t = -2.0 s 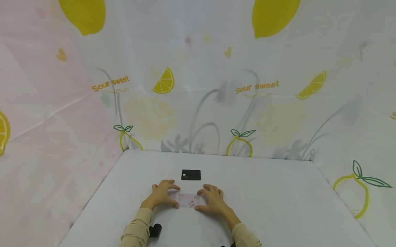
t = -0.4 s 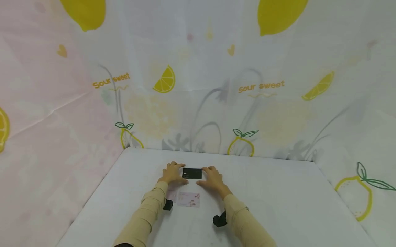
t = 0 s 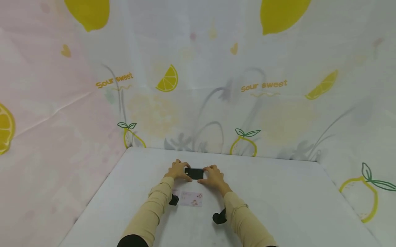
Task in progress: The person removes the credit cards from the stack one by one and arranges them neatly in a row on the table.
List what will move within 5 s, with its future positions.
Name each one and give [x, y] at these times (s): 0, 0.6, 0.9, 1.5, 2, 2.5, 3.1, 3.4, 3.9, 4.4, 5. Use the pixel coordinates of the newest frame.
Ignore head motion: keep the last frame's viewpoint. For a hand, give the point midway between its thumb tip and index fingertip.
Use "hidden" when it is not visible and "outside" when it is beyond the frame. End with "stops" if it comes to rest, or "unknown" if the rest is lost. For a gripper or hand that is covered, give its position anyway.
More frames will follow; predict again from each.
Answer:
plain black chip card: [194, 174] [195, 176] [195, 176] [192, 174] [192, 175] [198, 172] [199, 175] [204, 177] [213, 183] [216, 192] [213, 199]
left hand: [188, 175] [187, 177] [188, 177] [186, 178] [189, 177] [191, 174] [192, 177] [196, 178] [203, 184] [206, 193] [202, 199]
right hand: [197, 176] [198, 178] [198, 179] [197, 177] [198, 178] [203, 175] [203, 176] [208, 178] [217, 186] [220, 194] [217, 200]

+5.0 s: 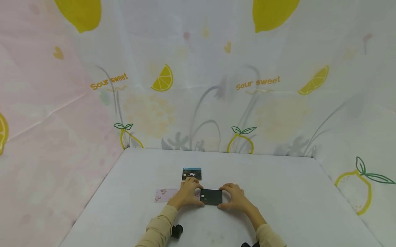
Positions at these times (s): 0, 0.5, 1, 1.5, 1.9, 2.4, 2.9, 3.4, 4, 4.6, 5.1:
left hand: [201, 198] [199, 199] [199, 199] [196, 192] [185, 178] [183, 179] [184, 179] [184, 174] stops
right hand: [215, 199] [214, 200] [214, 199] [214, 199] [214, 198] [213, 200] [214, 201] [214, 195] [204, 176] [199, 176] [195, 175]

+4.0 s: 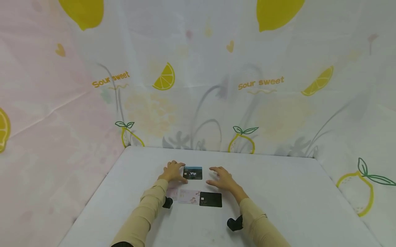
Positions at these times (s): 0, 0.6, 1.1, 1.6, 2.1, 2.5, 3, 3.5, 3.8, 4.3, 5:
black VIP card: [192, 174] [192, 174] [193, 174] [193, 174] [193, 173] [193, 173] [197, 173] [207, 171] [212, 174] [223, 182] [235, 196]
left hand: [183, 174] [183, 175] [183, 174] [184, 175] [184, 175] [184, 175] [186, 175] [196, 172] [201, 175] [213, 184] [225, 198]
right hand: [205, 176] [200, 175] [196, 174] [195, 175] [196, 176] [196, 176] [198, 175] [210, 173] [216, 176] [227, 184] [239, 198]

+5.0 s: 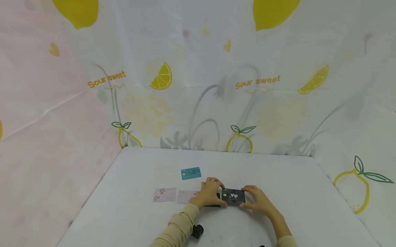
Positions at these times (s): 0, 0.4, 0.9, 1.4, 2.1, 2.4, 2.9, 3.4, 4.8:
black VIP card: [233, 196] [234, 203] [235, 205] [234, 206] [234, 205] [235, 205] [234, 204] [233, 203] [233, 206]

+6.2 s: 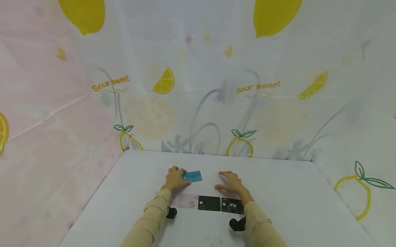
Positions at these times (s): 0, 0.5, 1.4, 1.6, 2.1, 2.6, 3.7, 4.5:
blue VIP card: [192, 176] [192, 177] [192, 178] [191, 179] [191, 178] [192, 178] [198, 180] [218, 181]
left hand: [185, 178] [185, 179] [186, 179] [184, 181] [184, 182] [184, 182] [190, 182] [210, 183]
right hand: [214, 181] [206, 179] [196, 181] [195, 179] [196, 180] [196, 181] [199, 182] [220, 183]

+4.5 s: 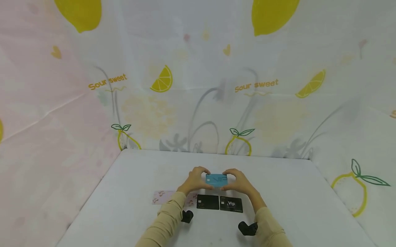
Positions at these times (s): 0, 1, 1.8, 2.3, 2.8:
blue VIP card: [217, 180] [244, 191] [257, 201] [260, 205] [259, 206]
left hand: [209, 182] [236, 193] [249, 203] [251, 208] [245, 207]
right hand: [218, 182] [246, 192] [259, 203] [263, 208] [264, 208]

